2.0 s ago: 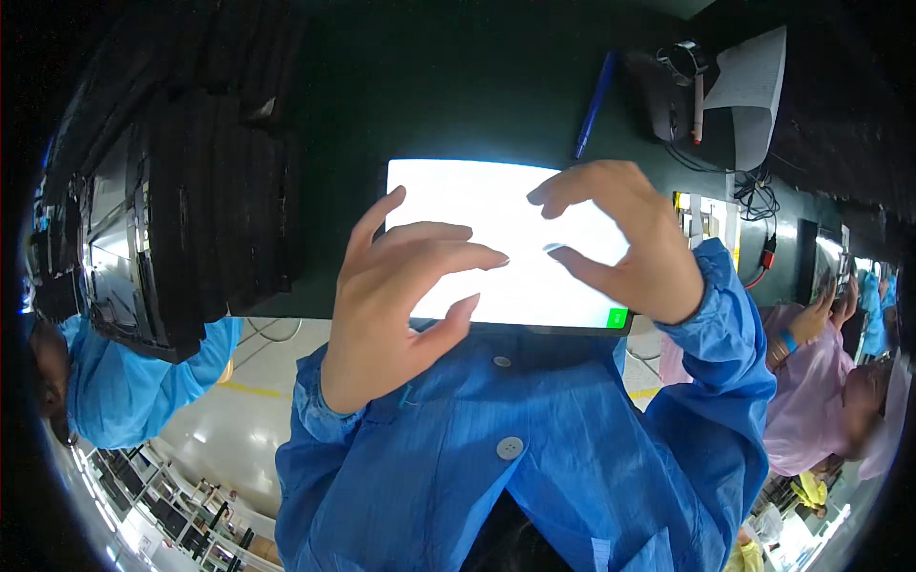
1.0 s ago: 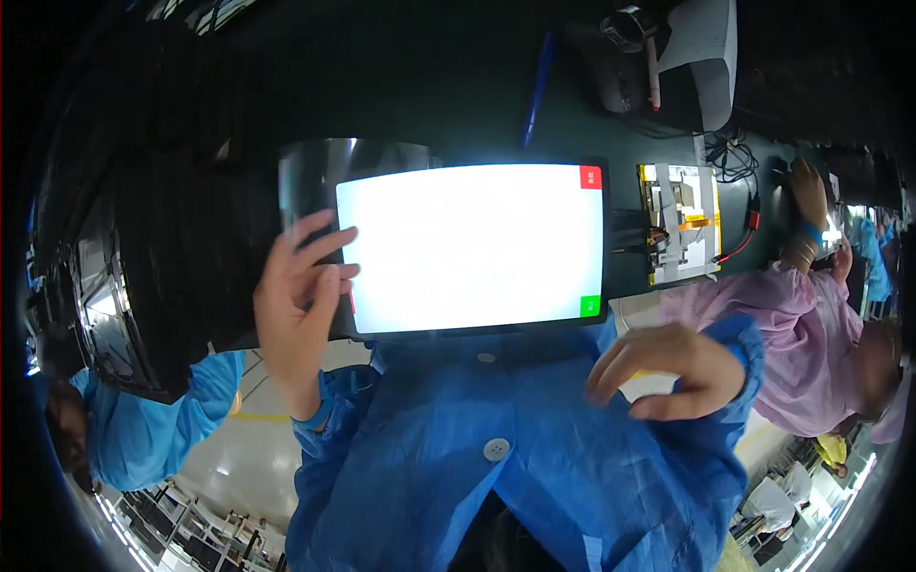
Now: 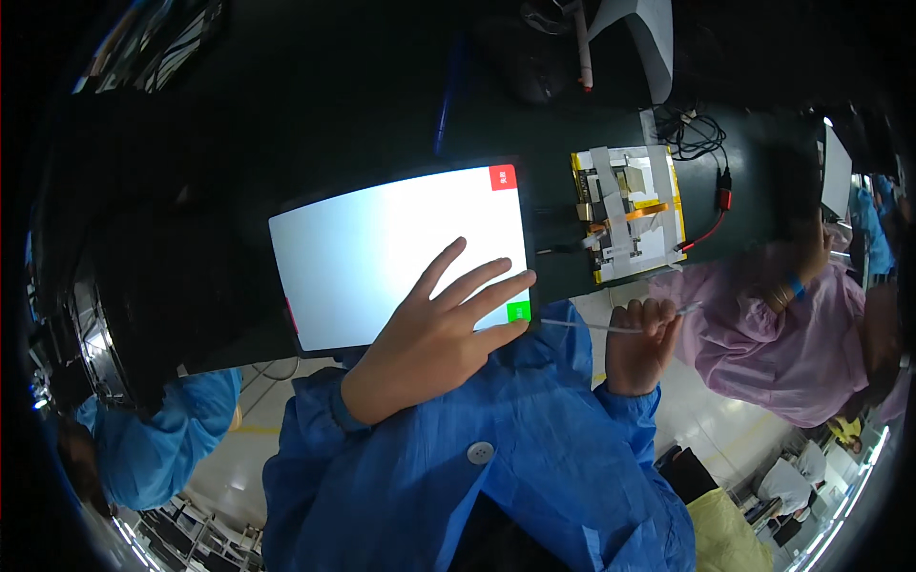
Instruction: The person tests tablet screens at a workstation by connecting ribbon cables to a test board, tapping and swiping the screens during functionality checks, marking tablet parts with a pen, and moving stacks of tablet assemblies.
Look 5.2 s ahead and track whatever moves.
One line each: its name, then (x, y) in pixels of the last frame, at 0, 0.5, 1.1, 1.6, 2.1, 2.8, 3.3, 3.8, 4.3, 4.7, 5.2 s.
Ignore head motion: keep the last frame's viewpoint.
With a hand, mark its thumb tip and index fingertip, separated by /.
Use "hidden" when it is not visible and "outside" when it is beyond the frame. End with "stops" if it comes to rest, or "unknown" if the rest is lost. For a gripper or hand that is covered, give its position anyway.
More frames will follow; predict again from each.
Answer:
white USB cable: (630, 329) (555, 266) (562, 257) (549, 267) (549, 270) (553, 266) (558, 266) (548, 269) (549, 274) (552, 290) (544, 272)
left hand: (482, 331)/(519, 324) (479, 205)/(481, 150) (407, 228)/(402, 158) (275, 260)/(265, 213) (275, 263)/(268, 209) (358, 234)/(335, 166) (382, 283)/(320, 187) (531, 257)/(518, 172) (529, 254)/(519, 176) (527, 249)/(487, 149) (272, 257)/(268, 218)
right hand: (685, 318)/(667, 320) (574, 278)/(573, 271) (581, 275)/(592, 267) (567, 286)/(581, 275) (579, 285)/(575, 273) (569, 275)/(572, 262) (576, 272)/(578, 261) (563, 281)/(571, 270) (577, 288)/(573, 275) (572, 295)/(578, 280) (562, 286)/(568, 275)

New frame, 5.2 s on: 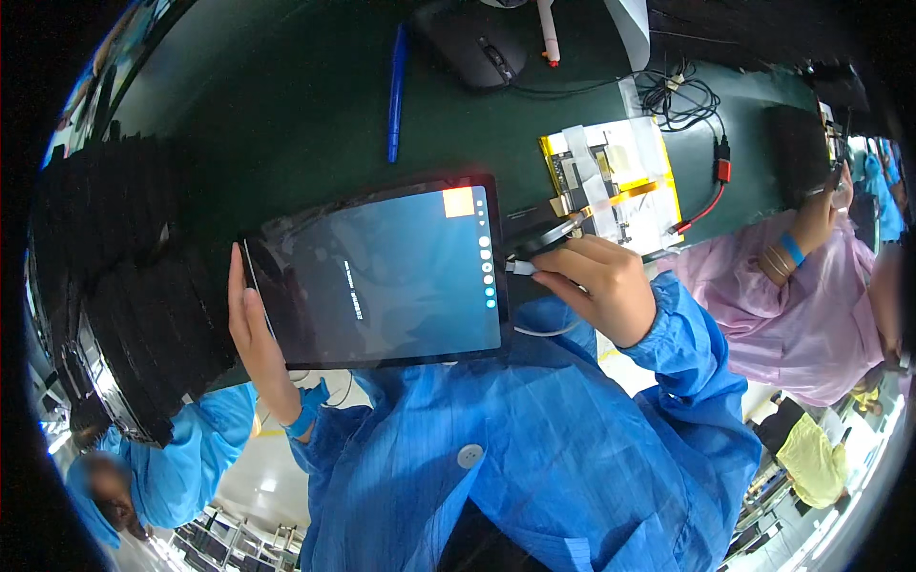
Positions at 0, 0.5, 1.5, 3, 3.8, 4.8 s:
white USB cable: (522, 267) (522, 271) (524, 281) hidden (534, 309) hidden
red USB adapter cable: (708, 209) (708, 209) (708, 209) (563, 282) (529, 274) (548, 277)
left hand: (249, 287)/(242, 247) (248, 293)/(239, 245) (492, 248)/(487, 166) (277, 294)/(236, 259) (251, 287)/(239, 244) unknown
right hand: (542, 281)/(548, 269) (546, 282)/(546, 269) (559, 289)/(554, 277) (570, 289)/(577, 280) (555, 282)/(556, 274) unknown

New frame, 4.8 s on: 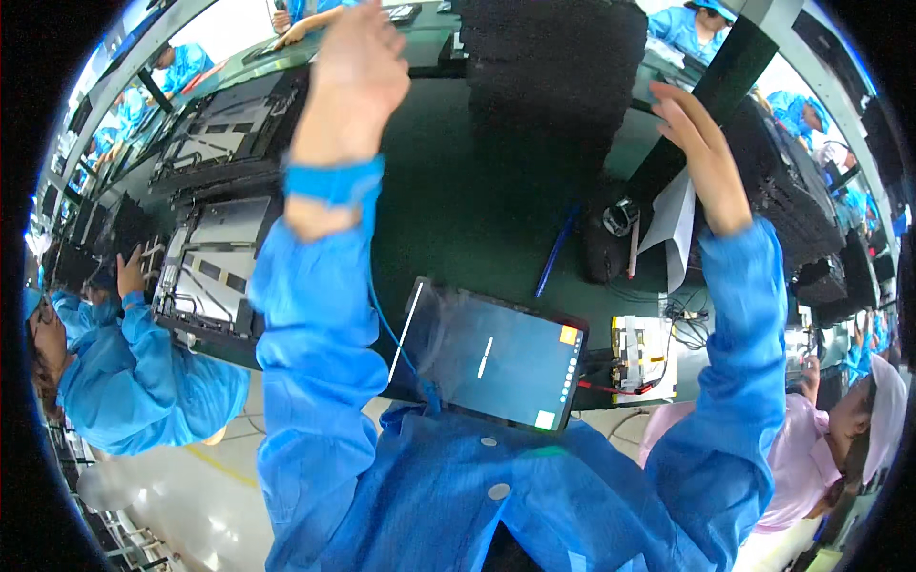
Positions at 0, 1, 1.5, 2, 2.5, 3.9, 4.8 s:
stack of tablet assemblies in black foam: (551, 71) (512, 40) (498, 33) (473, 77) (452, 129) (432, 178) (441, 213)
left hand: (373, 2)/(389, 10) (415, 42)/(445, 51) (385, 38)/(414, 39) (312, 89)/(357, 71) (330, 180)/(367, 161) (353, 246)/(355, 237) (396, 356)/(390, 316)
right hand: (672, 107)/(658, 90) (609, 68)/(583, 68) (610, 66)/(578, 64) (613, 79)/(573, 78) (598, 145)/(561, 146) (550, 205)/(537, 198) (610, 442)/(599, 437)

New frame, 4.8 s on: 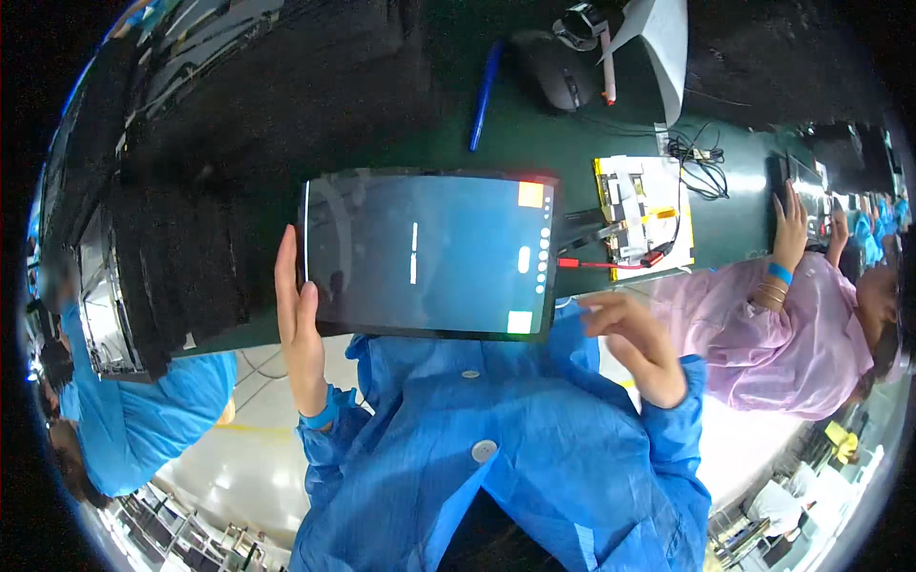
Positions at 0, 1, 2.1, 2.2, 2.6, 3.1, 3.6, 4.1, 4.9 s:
red USB adapter cable: (597, 266) (597, 266) (597, 266) (597, 266) (579, 258) (570, 265) (585, 284) (572, 263) (573, 257)
black computer mouse: (554, 73) (554, 73) (574, 70) stops
right hand: (615, 339)/(600, 330) (552, 346)/(579, 297) (562, 104)/(540, 59) (575, 127)/(553, 75) (603, 274)/(601, 248) (596, 271)/(598, 260) (597, 289)/(597, 272) (588, 273)/(596, 261) (593, 272)/(600, 254)

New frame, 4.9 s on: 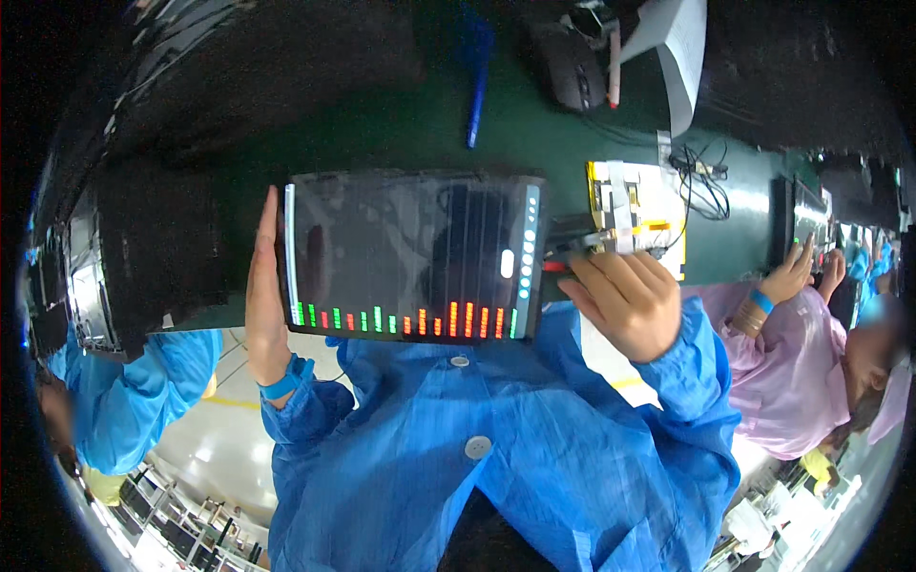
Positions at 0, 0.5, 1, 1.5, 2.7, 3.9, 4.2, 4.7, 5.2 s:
white USB cable: hidden hidden hidden hidden hidden hidden hidden (612, 308) (620, 335)
red USB adapter cable: (558, 266) (586, 272) (586, 272) (586, 272) (556, 273) (722, 274) stops
left hand: (265, 237)/(271, 194) (258, 222)/(268, 179) (257, 224)/(268, 184) (259, 222)/(270, 183) (541, 239)/(543, 160) (351, 325)/(363, 312) (384, 363)/(397, 345) (385, 369)/(393, 344) (425, 371)/(433, 340)
right hand: (576, 284)/(585, 268) (556, 94)/(538, 42) (556, 97)/(531, 45) (554, 98)/(528, 44) (576, 289)/(575, 274) (573, 332)/(564, 327) (592, 307)/(576, 294) (642, 302)/(633, 290) (662, 315)/(650, 314)

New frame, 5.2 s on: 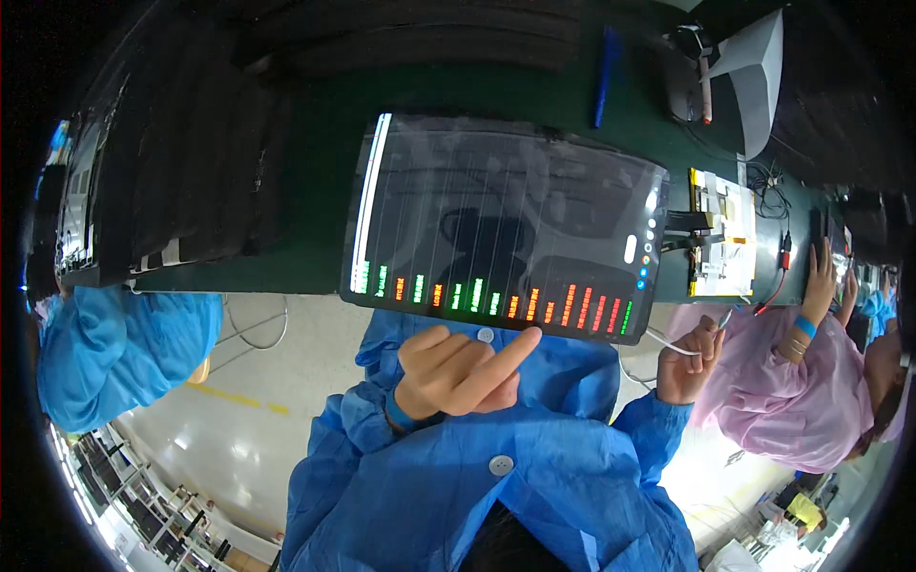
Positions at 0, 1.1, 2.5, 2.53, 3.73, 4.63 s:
white USB cable: (684, 350) (659, 265) (641, 285) (641, 285) (646, 278) (664, 297)
left hand: (509, 369)/(524, 332) (302, 176)/(301, 112) (403, 164)/(362, 101) (406, 165)/(360, 101) unknown
right hand: (724, 332)/(717, 329) (668, 281)/(682, 277) (666, 310)/(668, 287) (665, 311)/(667, 288) (664, 294)/(668, 282) (667, 311)/(685, 292)

